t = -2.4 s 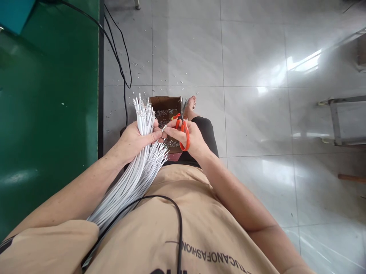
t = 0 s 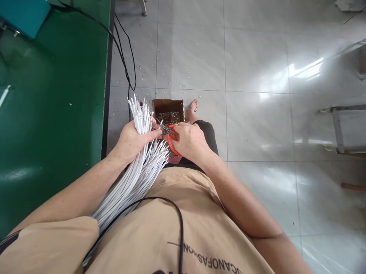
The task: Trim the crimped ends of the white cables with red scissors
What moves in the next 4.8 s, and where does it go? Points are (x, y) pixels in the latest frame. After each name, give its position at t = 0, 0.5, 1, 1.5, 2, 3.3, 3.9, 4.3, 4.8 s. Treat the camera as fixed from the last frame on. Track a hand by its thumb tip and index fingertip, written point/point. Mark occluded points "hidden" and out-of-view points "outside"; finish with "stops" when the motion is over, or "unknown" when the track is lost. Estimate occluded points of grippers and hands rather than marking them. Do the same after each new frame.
red-handled scissors: (171, 135) (172, 136) (171, 137) (172, 137) (182, 125) (175, 129) (181, 133) (171, 142) (173, 142)
left hand: (163, 130)/(157, 123) (164, 132)/(157, 124) (162, 131)/(156, 125) (162, 130)/(156, 126) (163, 132)/(157, 127) (166, 137)/(160, 126) (165, 139)/(155, 132) (164, 138)/(156, 132) (163, 136)/(156, 130)
right hand: (168, 134)/(174, 139) (167, 135)/(177, 140) (169, 135)/(176, 140) (170, 138)/(177, 142) (162, 127)/(163, 131) (161, 129)/(161, 132) (164, 132)/(165, 137) (169, 142)/(174, 148) (172, 142)/(177, 146)

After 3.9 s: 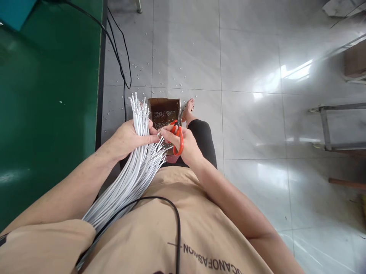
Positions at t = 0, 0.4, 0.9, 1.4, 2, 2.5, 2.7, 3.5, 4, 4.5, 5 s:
red-handled scissors: (178, 131) (168, 140) (170, 140) (170, 140) (174, 130) (177, 131) (172, 138) (178, 123) (174, 129) (169, 136) (166, 139)
left hand: (162, 138)/(152, 130) (161, 136)/(153, 131) (160, 134)/(153, 129) (161, 134)/(152, 128) (163, 137)/(153, 129) (162, 137)/(153, 130) (161, 135)/(152, 129) (161, 134)/(154, 127) (162, 132)/(155, 123) unknown
right hand: (161, 131)/(162, 135) (166, 140)/(172, 146) (169, 141)/(174, 145) (169, 141)/(175, 147) (159, 132)/(160, 133) (160, 129)/(161, 134) (157, 134)/(163, 141) (163, 119)/(161, 121) (159, 126)/(163, 138) (165, 137)/(170, 142) (166, 139)/(171, 144)

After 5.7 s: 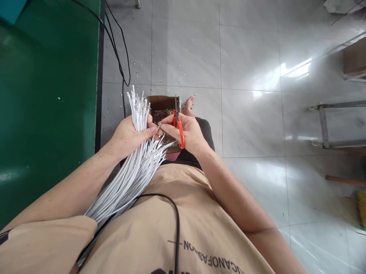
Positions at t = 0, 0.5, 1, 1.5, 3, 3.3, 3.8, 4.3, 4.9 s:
red-handled scissors: (178, 124) (166, 137) (181, 121) (176, 122) (169, 133) (170, 134) (179, 121) (181, 123) (172, 129)
left hand: (160, 128)/(152, 124) (158, 129)/(151, 123) (161, 129)/(161, 123) (159, 125)/(157, 122) (159, 127)/(152, 124) stops
right hand: (160, 126)/(161, 126) (160, 135)/(163, 138) (168, 118)/(167, 118) (161, 121)/(161, 125) (167, 133)/(174, 138) (170, 133)/(175, 138) (160, 120)/(162, 124) (165, 119)/(169, 130) (174, 125)/(177, 129)

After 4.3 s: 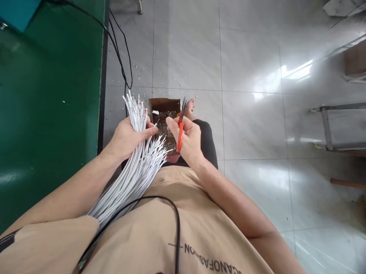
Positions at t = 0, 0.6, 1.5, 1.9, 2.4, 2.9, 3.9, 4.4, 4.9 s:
red-handled scissors: (181, 126) (173, 131) (178, 117) (169, 120) (171, 131) (170, 135) (180, 126) (172, 126) (167, 135)
right hand: (166, 121)/(170, 132) (175, 127)/(178, 132) (166, 115)/(163, 115) (157, 120)/(160, 125) (165, 129)/(174, 136) (167, 134)/(175, 139) (166, 127)/(169, 130) (159, 126)/(155, 127) (155, 132)/(159, 134)

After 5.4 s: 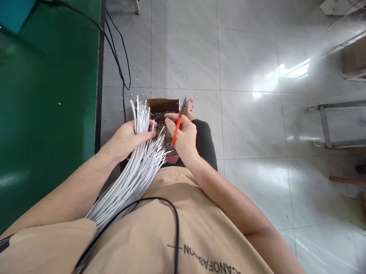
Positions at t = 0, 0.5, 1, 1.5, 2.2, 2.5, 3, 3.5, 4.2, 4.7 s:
red-handled scissors: (178, 123) (174, 126) (168, 132) (169, 135) (175, 127) (174, 124) (173, 127) (170, 126) (171, 125) (175, 127)
right hand: (165, 120)/(164, 119) (161, 123)/(160, 128) (167, 133)/(173, 138) (168, 135)/(175, 141) (166, 128)/(166, 131) (159, 127)/(157, 127) (160, 126)/(158, 127) (159, 123)/(158, 125) (157, 123)/(157, 130) (162, 124)/(165, 133)

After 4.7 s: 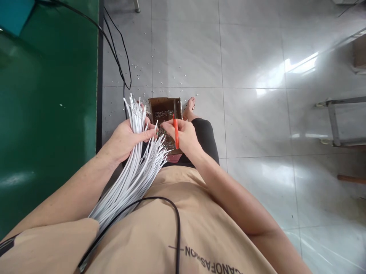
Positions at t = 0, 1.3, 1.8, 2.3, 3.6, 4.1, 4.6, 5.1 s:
red-handled scissors: (176, 126) (166, 137) (174, 130) (173, 125) (174, 126) (169, 129) (171, 135) (167, 140)
right hand: (163, 123)/(166, 132) (166, 137)/(171, 140) (166, 131)/(166, 134) (158, 128)/(158, 129) (160, 119)/(161, 126) (157, 130)/(156, 131) (162, 135)/(165, 141) (167, 141)/(172, 145)

